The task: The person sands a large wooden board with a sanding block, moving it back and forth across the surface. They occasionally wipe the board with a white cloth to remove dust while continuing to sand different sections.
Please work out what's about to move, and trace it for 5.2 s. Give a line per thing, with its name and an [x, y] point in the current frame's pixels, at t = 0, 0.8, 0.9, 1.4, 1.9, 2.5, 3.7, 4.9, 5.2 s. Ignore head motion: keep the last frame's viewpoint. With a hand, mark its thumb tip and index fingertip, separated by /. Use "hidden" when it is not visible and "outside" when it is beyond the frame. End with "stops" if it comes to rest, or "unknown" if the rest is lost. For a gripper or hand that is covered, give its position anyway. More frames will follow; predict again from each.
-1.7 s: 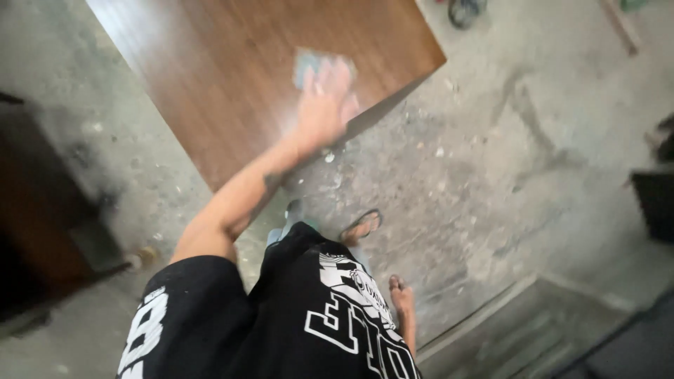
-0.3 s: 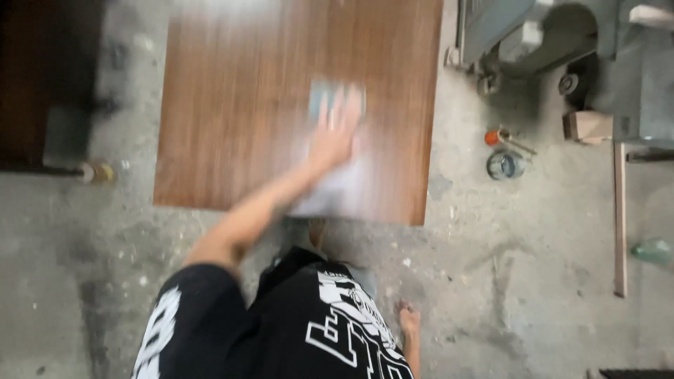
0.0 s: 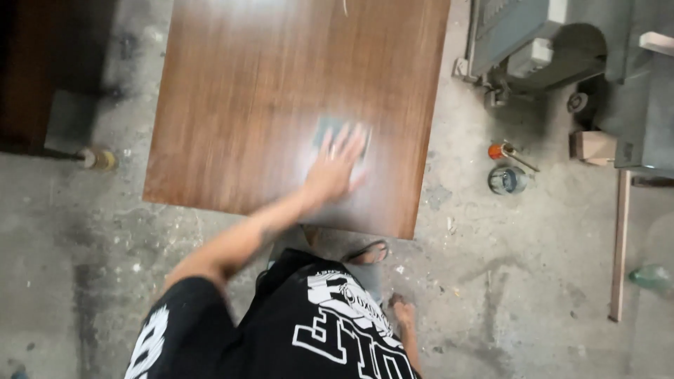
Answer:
gray-blue sanding block: [341, 138] [368, 152] [376, 112] outside outside outside outside outside outside
left hand: [368, 169]/[366, 134] [407, 167]/[387, 138] [416, 126]/[395, 95] outside outside outside outside outside outside
right hand: [399, 289]/[393, 293] [492, 262]/[486, 261] [492, 265]/[481, 260] [511, 240]/[503, 240] [502, 161]/[495, 171] [490, 99]/[484, 107] [536, 33]/[541, 34] outside outside

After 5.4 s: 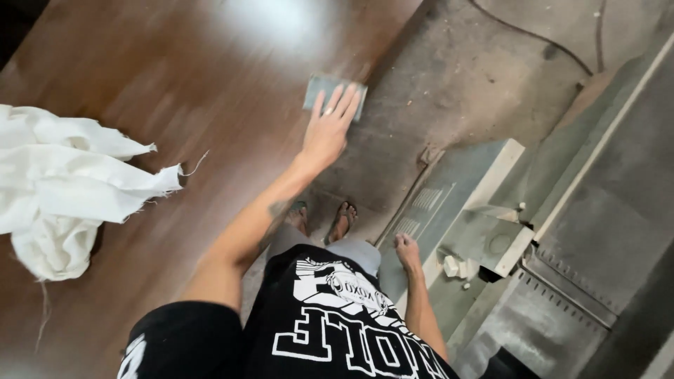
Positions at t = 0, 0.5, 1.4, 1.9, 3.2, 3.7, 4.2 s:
gray-blue sanding block: [335, 98] [322, 116] [336, 164] [290, 173] [340, 91] [367, 65] [357, 42]
left hand: [339, 137]/[358, 94] [335, 142]/[346, 110] [334, 161]/[339, 171] [248, 106]/[228, 84] [241, 43]/[205, 15] stops
right hand: [398, 234]/[393, 234] [398, 243]/[395, 248] [322, 211]/[332, 173] [277, 207]/[274, 172] [302, 115]/[332, 81] [331, 81]/[364, 53] [320, 60]/[349, 27]

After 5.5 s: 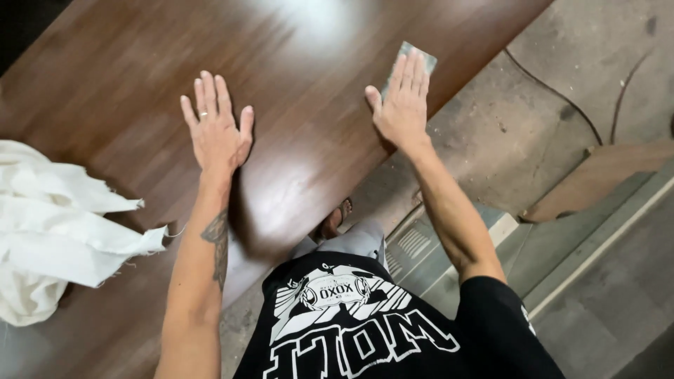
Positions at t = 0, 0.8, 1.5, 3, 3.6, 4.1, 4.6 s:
gray-blue sanding block: [410, 72] [336, 94] [388, 49] [116, 351] outside outside outside
left hand: [248, 110]/[218, 78] [247, 108]/[215, 76] [246, 109]/[215, 77] [120, 370]/[80, 376] outside outside outside
right hand: [368, 88]/[404, 55] [296, 123]/[323, 79] [351, 64]/[384, 32] outside/[105, 355] outside outside outside

